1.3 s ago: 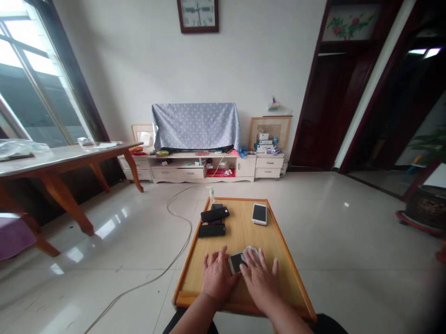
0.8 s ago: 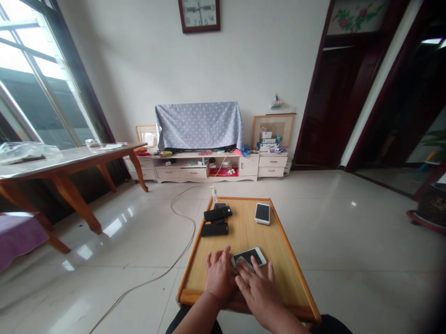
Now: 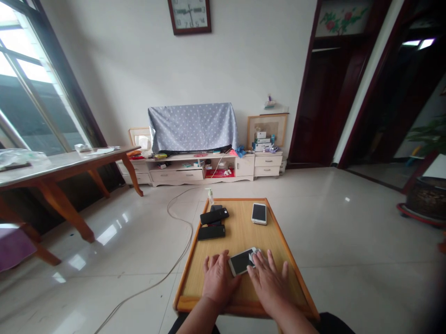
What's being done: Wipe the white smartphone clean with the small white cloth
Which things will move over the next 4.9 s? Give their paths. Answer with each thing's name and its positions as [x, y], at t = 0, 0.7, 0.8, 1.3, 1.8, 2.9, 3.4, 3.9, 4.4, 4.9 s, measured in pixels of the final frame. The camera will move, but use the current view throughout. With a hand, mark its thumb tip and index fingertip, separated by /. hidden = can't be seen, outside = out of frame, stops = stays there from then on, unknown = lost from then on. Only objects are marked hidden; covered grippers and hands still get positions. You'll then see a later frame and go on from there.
small white cloth: [254, 253] [238, 255] [251, 247] [254, 253] [236, 256] hidden [241, 262] [239, 257] [255, 258] [251, 249]
left hand: [237, 277]/[229, 254] [232, 272]/[227, 251] [235, 276]/[228, 251] [235, 278]/[229, 254] [232, 273]/[229, 254] [237, 274]/[235, 261] stops
right hand: [248, 269]/[251, 256] [233, 267]/[230, 257] [244, 258]/[246, 248] [249, 267]/[250, 255] [230, 269]/[228, 259] unknown

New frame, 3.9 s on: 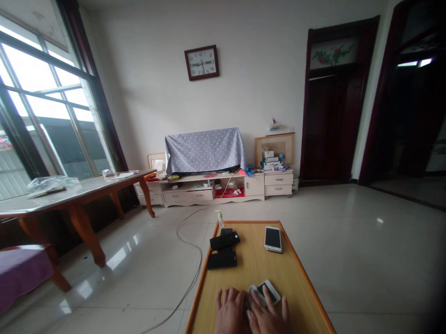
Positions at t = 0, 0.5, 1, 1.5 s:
small white cloth: [253, 292] [271, 294] [265, 282] [264, 281]
left hand: [250, 312]/[249, 298] [257, 317]/[250, 296] stops
right hand: [246, 313]/[243, 298] [271, 313]/[268, 294] [262, 296]/[261, 283] [259, 295]/[259, 281]

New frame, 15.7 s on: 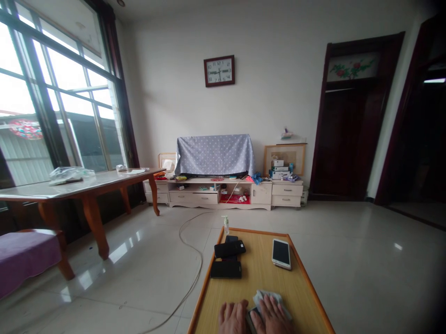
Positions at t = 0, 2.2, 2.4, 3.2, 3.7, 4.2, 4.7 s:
small white cloth: [268, 300] [264, 300] [263, 313] [264, 313] [266, 313] [265, 309] [276, 302]
right hand: [252, 318]/[255, 304] [247, 316]/[250, 300] [244, 333]/[245, 318] unknown

